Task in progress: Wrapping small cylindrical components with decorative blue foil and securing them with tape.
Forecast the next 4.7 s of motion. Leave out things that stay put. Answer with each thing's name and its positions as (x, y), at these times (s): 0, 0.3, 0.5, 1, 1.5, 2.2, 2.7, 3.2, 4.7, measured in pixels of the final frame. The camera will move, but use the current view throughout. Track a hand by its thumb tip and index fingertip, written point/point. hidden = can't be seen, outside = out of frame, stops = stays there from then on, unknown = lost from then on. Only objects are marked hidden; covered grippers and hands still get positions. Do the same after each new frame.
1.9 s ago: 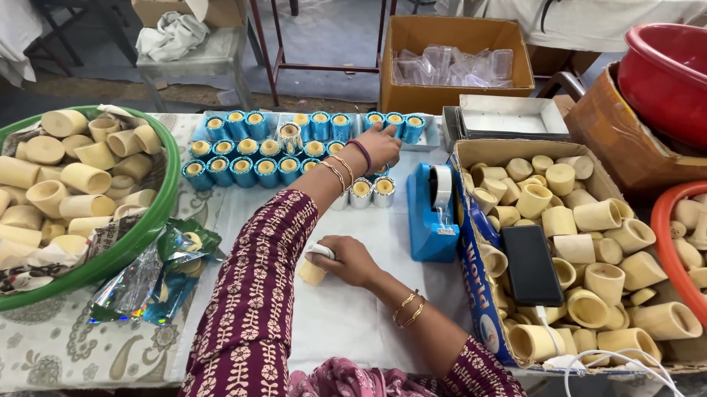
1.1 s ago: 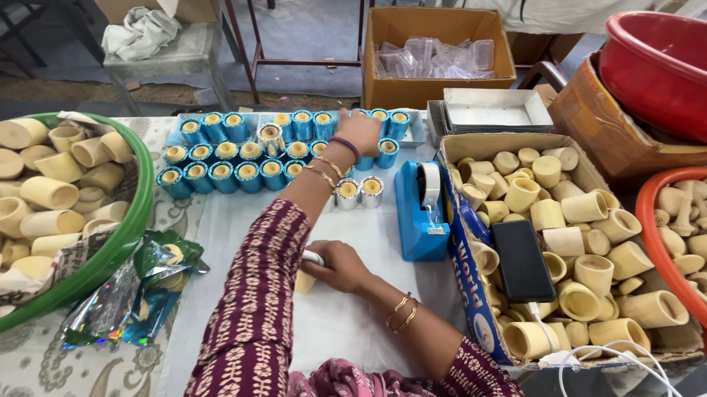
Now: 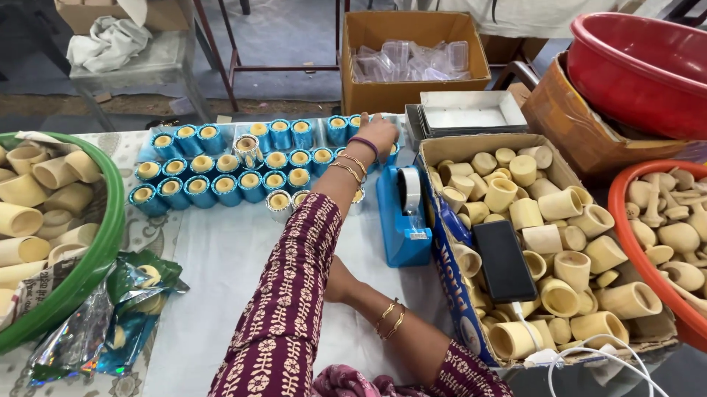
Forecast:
small wooden cup: hidden hidden (288, 292) (288, 295) (289, 295) (288, 296) (296, 297) (284, 308) (286, 313)
white wiping cloth: hidden hidden (295, 267) (296, 269) (299, 269) (294, 270) (293, 276) (292, 282) (296, 287)
silver-wrapped cylinder: (278, 204) (278, 204) (278, 204) (278, 204) (278, 204) (278, 204) (278, 204) hidden (378, 203)
silver-wrapped cylinder: (310, 212) (310, 212) (310, 212) (310, 212) (312, 211) (316, 210) (376, 186) (373, 176) (373, 176)
silver-wrapped cylinder: (331, 206) (331, 206) (331, 206) (335, 194) (332, 189) (328, 181) stops
silver-wrapped cylinder: (357, 198) (357, 198) (357, 198) (357, 198) (359, 200) (350, 182) stops
left hand: (378, 157)/(393, 144) (375, 161)/(390, 134) (328, 170)/(342, 150) (324, 202)/(332, 186) (358, 217)/(371, 190) (309, 209)/(320, 197) (364, 194)/(382, 180) (334, 203)/(333, 167) (371, 210)/(385, 186)
right hand: (293, 281)/(290, 257) (299, 280)/(302, 268) (287, 280)/(287, 275) (289, 282)/(287, 277) (289, 282)/(289, 276) (289, 283)/(287, 279) (296, 283)/(296, 271) (282, 303)/(288, 288) (283, 307)/(276, 283)

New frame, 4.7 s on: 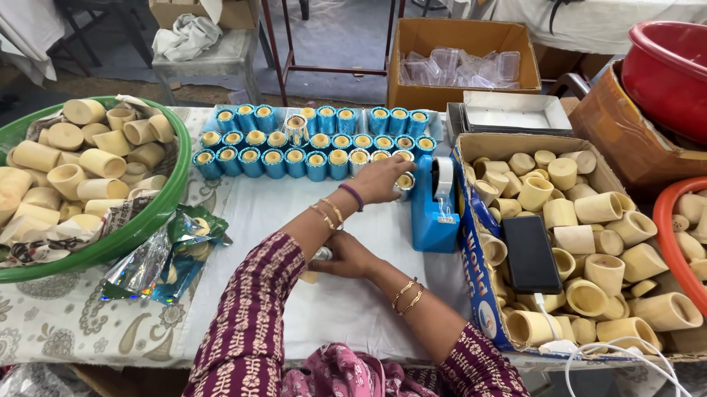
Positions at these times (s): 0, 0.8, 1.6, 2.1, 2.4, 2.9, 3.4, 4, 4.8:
small wooden cup: (310, 273) (324, 227) (330, 222) (330, 224) (329, 223) (324, 207) (309, 206) (337, 216) (328, 207)
white wiping cloth: (321, 254) (332, 227) (356, 238) (356, 238) (356, 238) (356, 235) (314, 205) (354, 238) (345, 209)
silver-wrapped cylinder: (404, 185) (390, 182) stops
left hand: (397, 193)/(412, 171) (323, 203)/(342, 213) (334, 240)/(338, 214) (333, 241)/(337, 212) (332, 242)/(337, 212) (339, 221)/(329, 200) (317, 202)/(325, 199) (342, 238)/(328, 219) (326, 205)/(323, 193)
right hand: (309, 266)/(304, 246) (327, 237)/(332, 221) (391, 194)/(410, 178) (408, 189)/(413, 173) (398, 185)/(410, 172) (355, 242)/(352, 213) (315, 236)/(309, 209) (361, 205)/(348, 206) (337, 204)/(335, 210)

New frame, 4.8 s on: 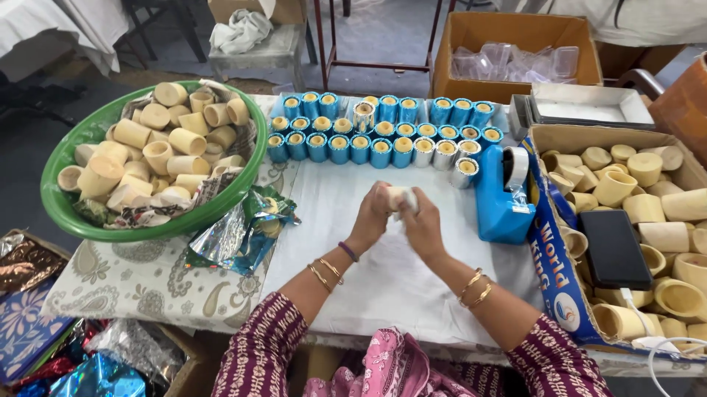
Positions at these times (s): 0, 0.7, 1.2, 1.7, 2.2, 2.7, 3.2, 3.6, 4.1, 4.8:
small wooden cup: (394, 198) (392, 212) (406, 207) (391, 203) (431, 192) (395, 211) (403, 202) (369, 224) (386, 214) (386, 213)
white wiping cloth: (410, 202) (409, 203) (419, 192) (431, 179) (457, 185) (404, 230) (444, 178) (379, 215) (158, 299) (150, 296)
left hand: (394, 196)/(389, 185) (409, 216)/(399, 191) (410, 221)/(397, 211) (382, 187)/(382, 171) (404, 248)/(400, 239) (402, 239)/(407, 203) (410, 210)/(391, 198) (370, 228)/(373, 217) (250, 273)/(222, 256) (218, 238)/(199, 241)
right hand: (404, 195)/(401, 202) (402, 197)/(402, 207) (424, 184)/(401, 194) (432, 177)/(431, 185) (440, 171)/(441, 193) (403, 189)/(394, 209) (450, 190)/(452, 176) (385, 217)/(396, 187) (376, 230)/(375, 203) (380, 232)/(378, 195)

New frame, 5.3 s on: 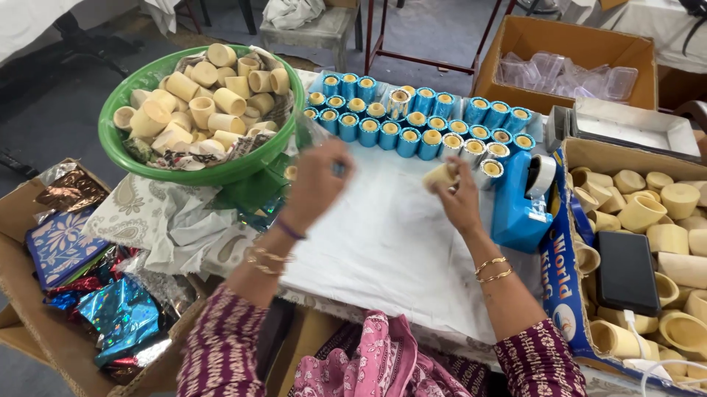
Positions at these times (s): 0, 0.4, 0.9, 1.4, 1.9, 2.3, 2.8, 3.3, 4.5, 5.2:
small wooden cup: (441, 178) (478, 155) (427, 198) (429, 191) (438, 197) (432, 197) (430, 196) (430, 196) hidden hidden
blue and silver foil sheet: (318, 143) (425, 197) (419, 207) (425, 194) (427, 194) (429, 193) (427, 191) (428, 190) (416, 189) (429, 198)
left hand: (353, 162)/(346, 163) (431, 209)/(435, 212) (417, 208)/(431, 184) (412, 226)/(432, 183) (423, 209)/(432, 193) (425, 202)/(430, 191) (424, 202)/(428, 192) (424, 202)/(427, 193) (422, 195)/(428, 193) (423, 195)/(425, 152)
right hand: (427, 188)/(440, 162) (476, 156)/(490, 141) (422, 212)/(440, 185) (444, 210)/(446, 210) (434, 210)/(435, 186) (538, 190)/(537, 190) (538, 203)/(553, 185) (535, 225)/(550, 209) (427, 203)/(432, 159) (433, 193)/(446, 175)

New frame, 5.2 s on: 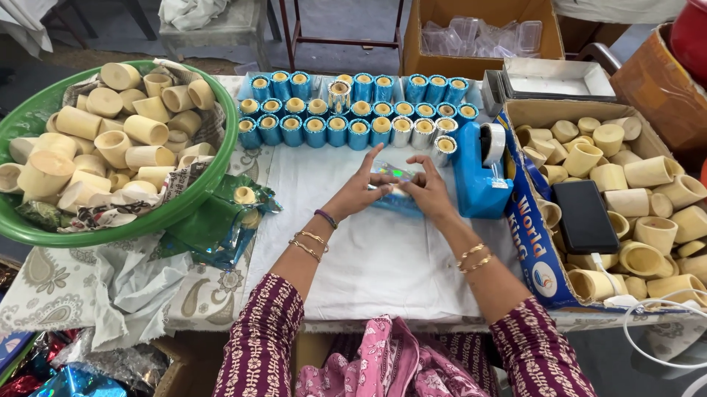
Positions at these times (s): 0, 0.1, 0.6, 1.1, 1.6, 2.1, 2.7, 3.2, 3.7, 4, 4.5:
blue and silver foil sheet: (398, 191) (400, 195) (387, 198) (386, 202) (388, 204) (397, 193) stops
left hand: (391, 189)/(383, 146) (394, 192)/(383, 145) (382, 175)/(383, 161) (380, 188)/(378, 177) (389, 193)/(389, 189) (392, 197)/(401, 168) (390, 196)/(393, 182) (390, 197)/(390, 183) (390, 196)/(396, 175) (389, 198)/(398, 166) (386, 199)/(400, 162)
right hand: (399, 184)/(408, 164) (402, 185)/(410, 164) (402, 219)/(394, 191) (398, 219)/(396, 186) (399, 216)/(399, 201) (398, 202)/(400, 175) (498, 168)/(508, 171) (501, 186)/(515, 165) (462, 193)/(476, 175) (405, 188)/(415, 177) (399, 191)/(413, 173)

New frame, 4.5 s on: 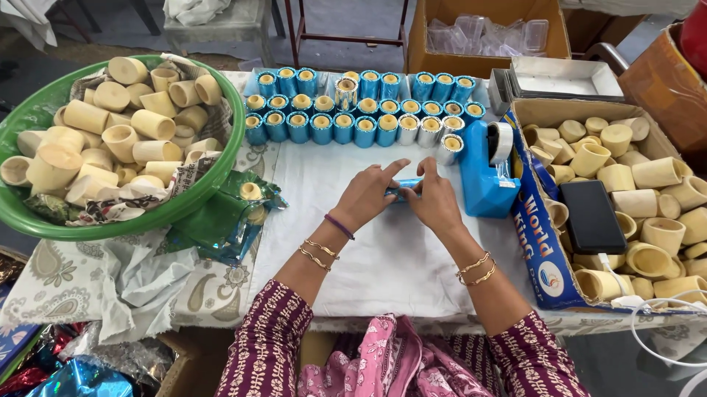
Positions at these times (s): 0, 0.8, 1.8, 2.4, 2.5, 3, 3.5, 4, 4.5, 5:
small wooden cup: hidden hidden (421, 170) hidden hidden hidden hidden (407, 187) (401, 185) (400, 184)
blue and silver foil sheet: (405, 190) (408, 192) (419, 171) (409, 180) (410, 180) (407, 182) (405, 169) (405, 191) (401, 189) (400, 188)
left hand: (394, 197)/(408, 160) (396, 200)/(408, 160) (416, 191)/(407, 150) (402, 181)/(396, 176) (402, 182)/(400, 171) (405, 186)/(393, 156) (394, 186)/(401, 157) (400, 213)/(384, 147) (400, 189)/(387, 166) (399, 186)/(388, 159)
right hand: (406, 189)/(421, 172) (407, 205)/(417, 180) (417, 188)/(441, 151) (406, 197)/(410, 179) (406, 196)/(411, 181) (409, 200)/(413, 174) (423, 179)/(429, 151) (405, 213)/(407, 186) (402, 198)/(413, 177) (404, 192)/(413, 182)

